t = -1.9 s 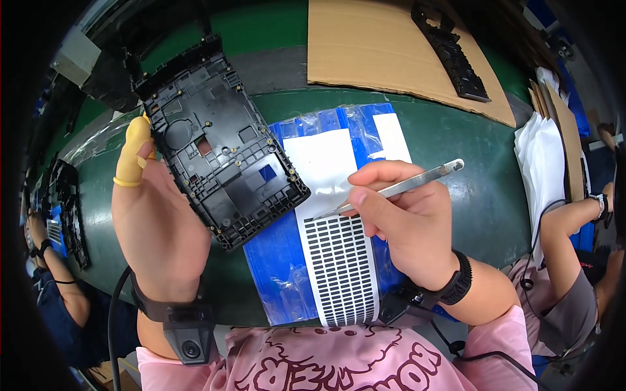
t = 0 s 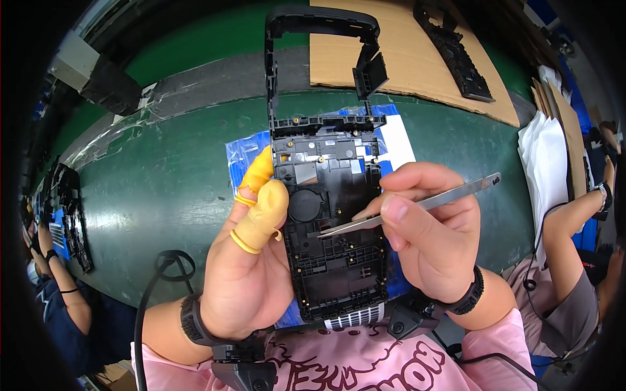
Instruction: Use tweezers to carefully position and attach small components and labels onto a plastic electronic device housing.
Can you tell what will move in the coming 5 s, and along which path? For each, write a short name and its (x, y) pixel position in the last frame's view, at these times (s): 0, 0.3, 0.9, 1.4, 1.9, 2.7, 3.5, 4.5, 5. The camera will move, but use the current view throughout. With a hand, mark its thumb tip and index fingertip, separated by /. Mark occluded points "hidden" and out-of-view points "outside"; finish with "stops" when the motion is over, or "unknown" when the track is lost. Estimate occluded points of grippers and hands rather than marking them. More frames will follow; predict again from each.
metal tweezers: (413, 206) (427, 194) (453, 170) (487, 143) (479, 149) (408, 192) (416, 204) (401, 212) (398, 212)
black plastic device housing: (458, 59) (458, 59) (458, 59) (458, 59) (505, 63) (218, 135) (305, 178) (313, 182) (311, 182)
left hand: (265, 175)/(297, 145) (263, 176)/(298, 146) (303, 206)/(297, 139) outside (406, 19)/(391, 17) (154, 120)/(198, 107) (248, 164)/(274, 142) (262, 170)/(282, 146) (260, 171)/(278, 147)

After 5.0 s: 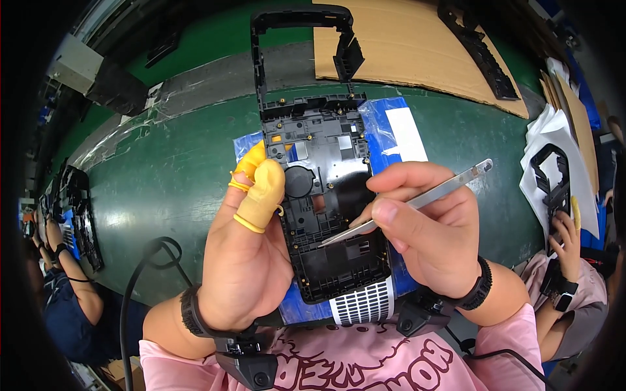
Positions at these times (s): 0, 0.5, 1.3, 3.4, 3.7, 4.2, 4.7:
metal tweezers: (409, 205) (419, 204) (406, 189) (469, 182) (524, 328) hidden hidden
black plastic device housing: (321, 176) (321, 168) (195, 139) outside hidden hidden hidden
black plastic device housing: hidden hidden hidden hidden (420, 49) (432, 48) (285, 21)
left hand: (268, 166)/(287, 142) (324, 245)/(273, 134) (121, 146)/(144, 116) (250, 18)/(267, 23) (380, 7)/(359, 0) (416, 39)/(389, 39) (241, 2)/(268, 7)
right hand: (385, 212)/(375, 180) (407, 196)/(395, 164) (371, 196)/(365, 177) (440, 200)/(425, 169) (501, 365)/(479, 366) outside (505, 339)/(487, 350)

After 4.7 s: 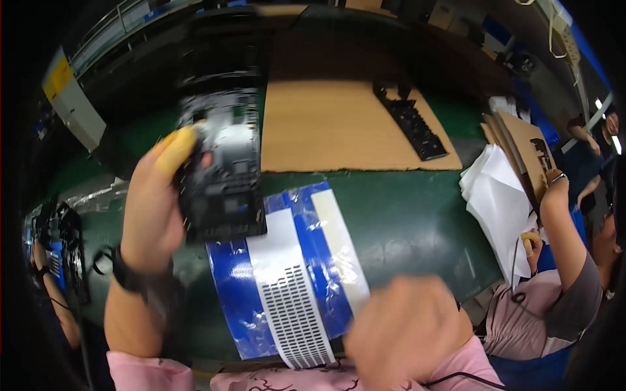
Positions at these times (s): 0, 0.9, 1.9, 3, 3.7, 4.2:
metal tweezers: hidden (337, 248) (314, 273) (333, 250) (315, 263) (317, 272)
black plastic device housing: (223, 142) (193, 211) (263, 248) (177, 196) (155, 213) (259, 257)
left hand: (194, 132)/(213, 129) (145, 217)/(173, 192) (216, 243)/(246, 232) (150, 229)/(147, 186) (108, 214)/(114, 188) (209, 231)/(246, 220)
right hand: (380, 357)/(367, 365) (311, 254)/(308, 239) (299, 279)/(294, 250) (314, 253)/(312, 229) (288, 270)/(284, 255) (307, 268)/(306, 238)

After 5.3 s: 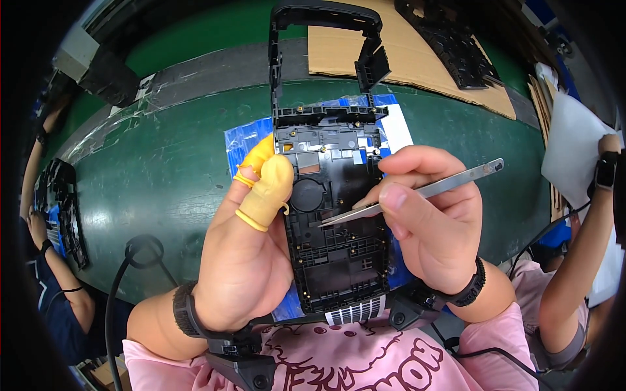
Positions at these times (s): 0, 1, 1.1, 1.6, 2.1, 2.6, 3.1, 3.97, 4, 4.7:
metal tweezers: (415, 194) (490, 127) (497, 130) (460, 150) (421, 175) (423, 178) (414, 212) (408, 207) (408, 207) (408, 184)
black plastic device housing: (451, 49) (451, 49) (451, 49) (366, 22) (250, 138) (283, 139) (319, 170) (318, 172) (319, 172) (164, 123)
left hand: (271, 154)/(306, 136) outside (420, 15)/(386, 20) outside (166, 106)/(202, 101) (180, 130)/(228, 85) (257, 148)/(288, 126) (262, 147)/(294, 128) (265, 150)/(294, 128) (105, 143)/(112, 106)
right hand: (392, 198)/(386, 160) (488, 113)/(479, 100) (493, 113)/(485, 101) (437, 147)/(431, 133) (385, 182)/(383, 168) (391, 183)/(386, 169) (392, 214)/(385, 181) (385, 208)/(376, 175) (385, 208)/(376, 175) (376, 191)/(372, 172)

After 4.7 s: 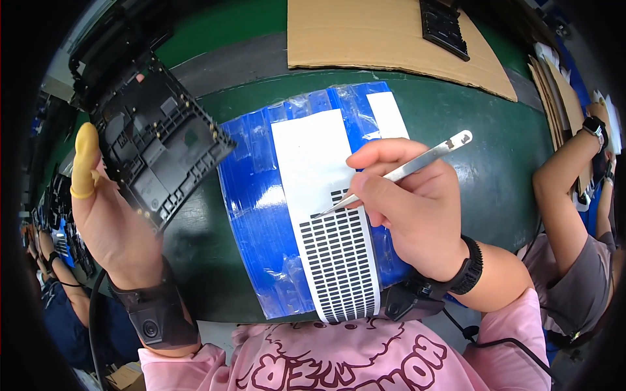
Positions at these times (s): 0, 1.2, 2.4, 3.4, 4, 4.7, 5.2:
metal tweezers: (396, 175) (401, 195) (431, 132) (473, 124) (414, 141) (419, 144) (418, 148)
black plastic device housing: (443, 25) (443, 25) (443, 25) (442, 18) (265, 127) (254, 140) (241, 140)
black plastic device housing: (152, 132) (315, 180) (301, 165) hidden hidden hidden hidden
left hand: (101, 155)/(105, 120) (236, 157)/(291, 134) (286, 192)/(275, 111) (410, 0)/outside (167, 145)/(209, 101) (169, 134)/(210, 107) (159, 136)/(202, 105)
right hand: (362, 183)/(356, 164) (381, 194)/(370, 149) (462, 110)/(432, 86) (466, 107)/(447, 99) (383, 147)/(382, 132) (397, 148)/(390, 134) (387, 153)/(383, 141)

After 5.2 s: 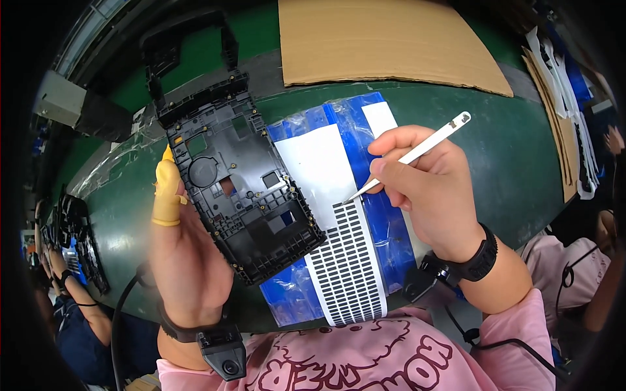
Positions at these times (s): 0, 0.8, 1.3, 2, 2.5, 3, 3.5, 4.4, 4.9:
metal tweezers: (409, 157) (386, 210) (382, 208) (387, 205) (417, 152) (415, 156) (401, 204) (396, 198) (411, 179)
black plastic device housing: (235, 171) (290, 189) (292, 188) (295, 183) (196, 158) (204, 166) (315, 195) (317, 195) (309, 188)
left hand: (161, 169)/(198, 135) (211, 178)/(259, 149) (222, 178)/(263, 150) (295, 254)/(243, 148) (142, 185)/(147, 140) (147, 176)/(154, 139) (250, 189)/(280, 155) (246, 189)/(286, 158) (286, 219)/(275, 153)
right hand: (379, 165)/(374, 153) (366, 209)/(356, 174) (358, 214)/(349, 179) (360, 207)/(350, 177) (387, 160)/(383, 149) (393, 158)/(385, 143) (375, 206)/(365, 168) (369, 207)/(361, 175) (400, 165)/(393, 140)

